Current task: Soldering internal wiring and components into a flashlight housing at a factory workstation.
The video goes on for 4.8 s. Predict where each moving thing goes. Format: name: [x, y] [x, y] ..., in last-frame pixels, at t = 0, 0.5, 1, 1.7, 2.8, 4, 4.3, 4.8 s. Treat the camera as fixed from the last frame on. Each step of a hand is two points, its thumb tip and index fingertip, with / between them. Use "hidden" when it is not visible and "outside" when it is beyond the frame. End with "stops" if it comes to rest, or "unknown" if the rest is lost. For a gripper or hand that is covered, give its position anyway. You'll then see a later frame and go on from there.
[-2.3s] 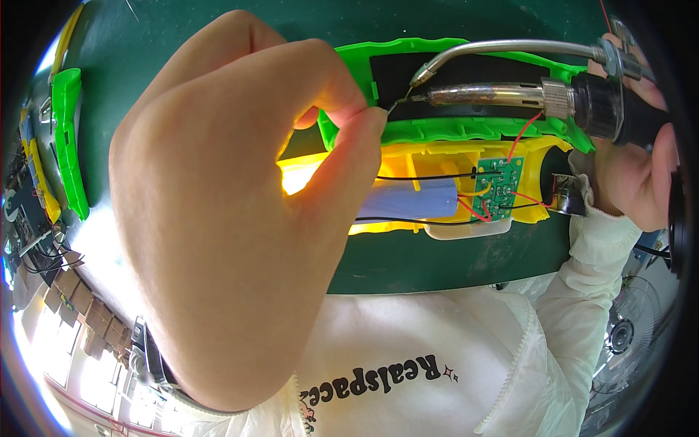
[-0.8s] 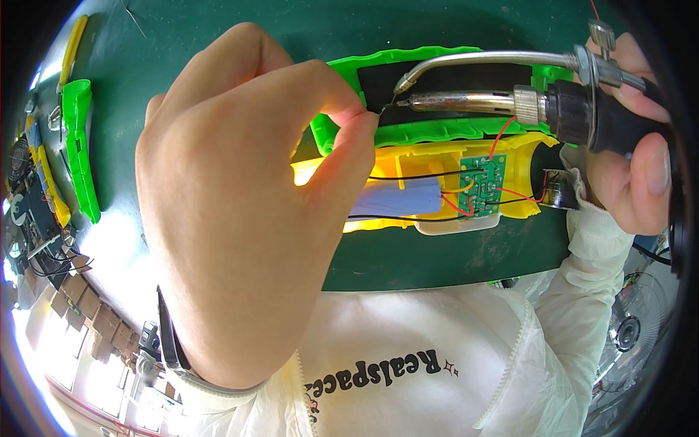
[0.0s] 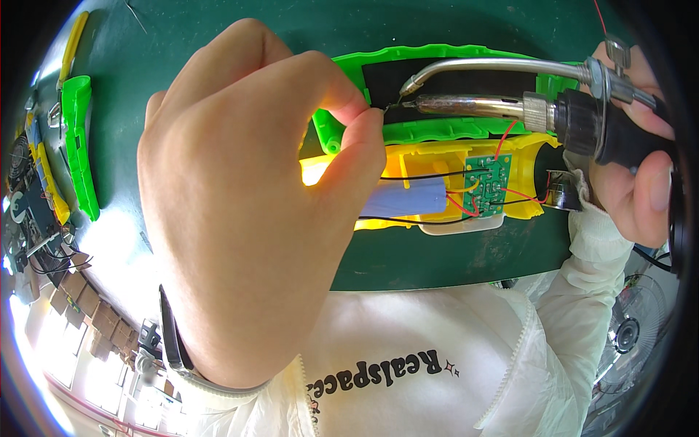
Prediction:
soldering iron with solder feed tube: [577, 120] [573, 128] [567, 127] [556, 127] [551, 128] [596, 113] [597, 106] [582, 86]
left hand: [335, 122]/[321, 114] [400, 144]/[383, 132] [322, 129]/[307, 123] unknown
right hand: [665, 186]/[647, 103] [651, 220]/[637, 116] [634, 203]/[630, 104] [624, 232]/[619, 122] [622, 217]/[618, 121] unknown

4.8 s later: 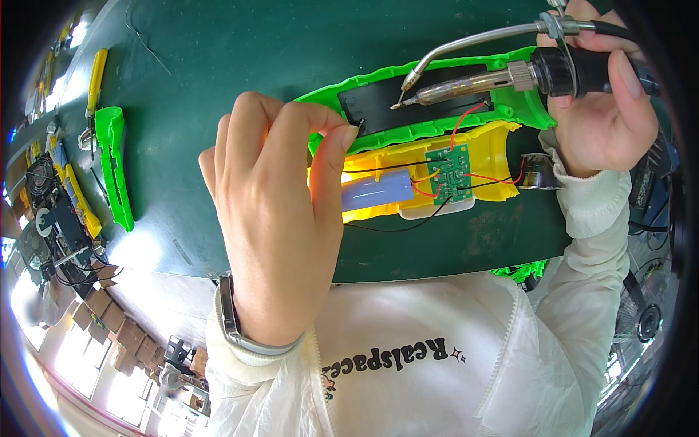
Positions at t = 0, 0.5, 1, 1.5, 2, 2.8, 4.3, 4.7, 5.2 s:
soldering iron with solder feed tube: [555, 71] [550, 73] [542, 70] [537, 67] [593, 54] hidden [630, 70] [621, 56] [623, 66]
green flashlight shell with solar panel: [415, 102] [415, 102] [415, 102] [415, 102] [415, 102] [425, 164] hidden hidden hidden
yellow flashlight housing with battery and wiring: [402, 179] [402, 179] [402, 179] [402, 179] [402, 179] [444, 201] hidden hidden hidden
green flashlight shell with solar panel: [112, 169] [112, 169] [112, 169] [112, 169] [112, 169] [112, 169] [112, 169] [112, 169] [87, 215]
left hand: [336, 129]/[316, 131] [332, 130]/[316, 134] [325, 132]/[313, 137] [319, 134]/[303, 140] [326, 46]/[320, 31] [370, 208]/[394, 182] unknown
right hand: [607, 80]/[614, 41] [578, 83]/[607, 36] [622, 64]/[591, 48] [575, 65]/[592, 37] unknown

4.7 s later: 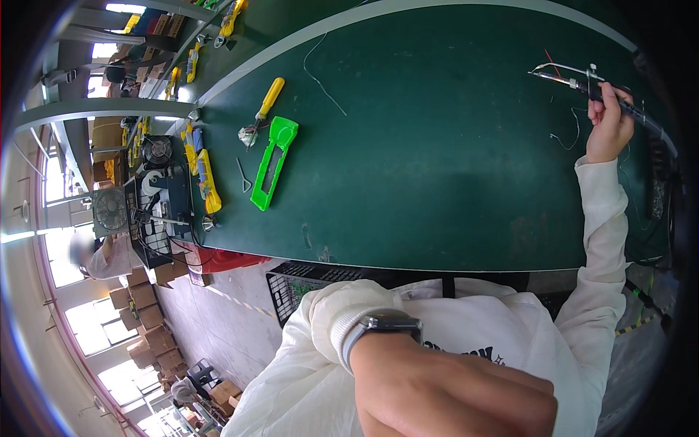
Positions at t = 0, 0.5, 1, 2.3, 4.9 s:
soldering iron with solder feed tube: [590, 90] [592, 97] hidden [576, 102] [558, 98]
green flashlight shell with solar panel: [273, 164] [283, 155] [380, 186] [421, 170] [421, 163]
left hand: outside [307, 179]/[299, 176] [391, 221]/[388, 195] [404, 192]/[394, 166] outside/[498, 430]

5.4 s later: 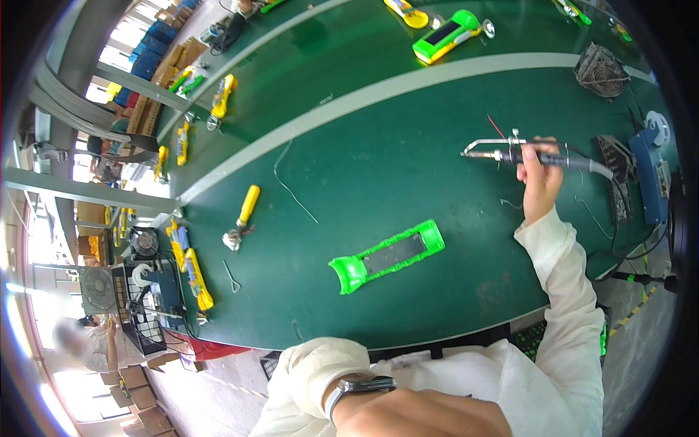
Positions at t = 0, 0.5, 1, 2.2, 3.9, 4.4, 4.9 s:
soldering iron with solder feed tube: [514, 157] [516, 160] [493, 170] [515, 150] stops
yellow flashlight housing with battery and wiring: [407, 11] [407, 11] [401, 15] [379, 212] [377, 213] stops
left hand: outside [426, 175]/[460, 158] [405, 25]/[389, 31] [325, 223]/[325, 217] [334, 253]/[324, 225] [313, 261]/[308, 247] [320, 257]/[312, 259]
right hand: [525, 145]/[523, 149] [525, 151]/[524, 156] [493, 169]/[501, 166] [524, 137]/[523, 141] [534, 133]/[527, 135] stops

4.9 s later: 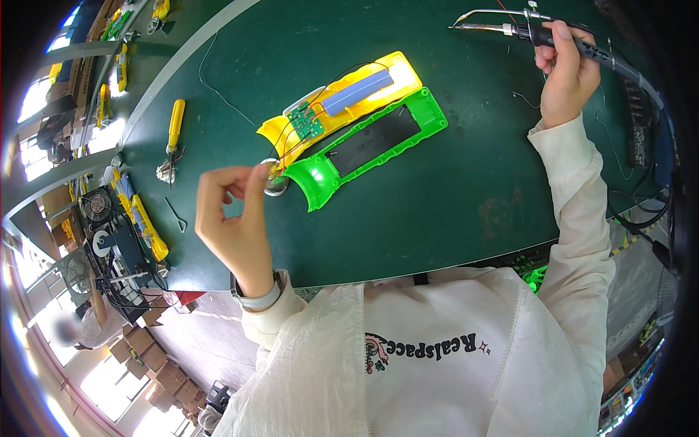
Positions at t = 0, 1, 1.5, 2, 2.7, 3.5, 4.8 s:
soldering iron with solder feed tube: [535, 35] [536, 71] [560, 104] [543, 110] [536, 113] [525, 114] [477, 134]
yellow flashlight housing with battery and wiring: [336, 106] [350, 111] stops
left hand: [262, 171]/[251, 177] [302, 167]/[292, 154] [333, 173]/[320, 172] [331, 180]/[322, 177] [344, 161]/[343, 147] [333, 164]/[345, 149] [344, 166]/[349, 156]
right hand: [559, 26]/[545, 25] [575, 62]/[558, 56] [618, 112]/[578, 84] [598, 108]/[562, 84] [590, 109]/[558, 88] [573, 108]/[547, 87] [524, 128]/[504, 109]

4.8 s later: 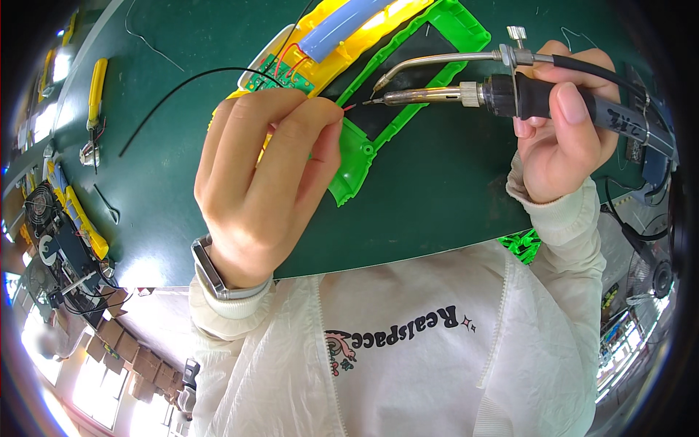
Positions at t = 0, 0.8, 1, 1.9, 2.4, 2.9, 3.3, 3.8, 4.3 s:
soldering iron with solder feed tube: [505, 95] [521, 112] [533, 118] [497, 130] [496, 131] [496, 137] [493, 136] [490, 150] [493, 146]
left hand: [309, 121]/[321, 106] [328, 137]/[336, 127] [332, 137]/[337, 126] [335, 144]/[342, 132] [338, 147]/[342, 136] [337, 147]/[345, 136] stops
right hand: [569, 104]/[543, 74] [540, 109]/[582, 109] [559, 123]/[592, 106] [573, 150]/[553, 100] [573, 148]/[554, 101] [568, 157]/[551, 108] [565, 161]/[550, 107] [554, 191]/[548, 130] [561, 185]/[555, 128]

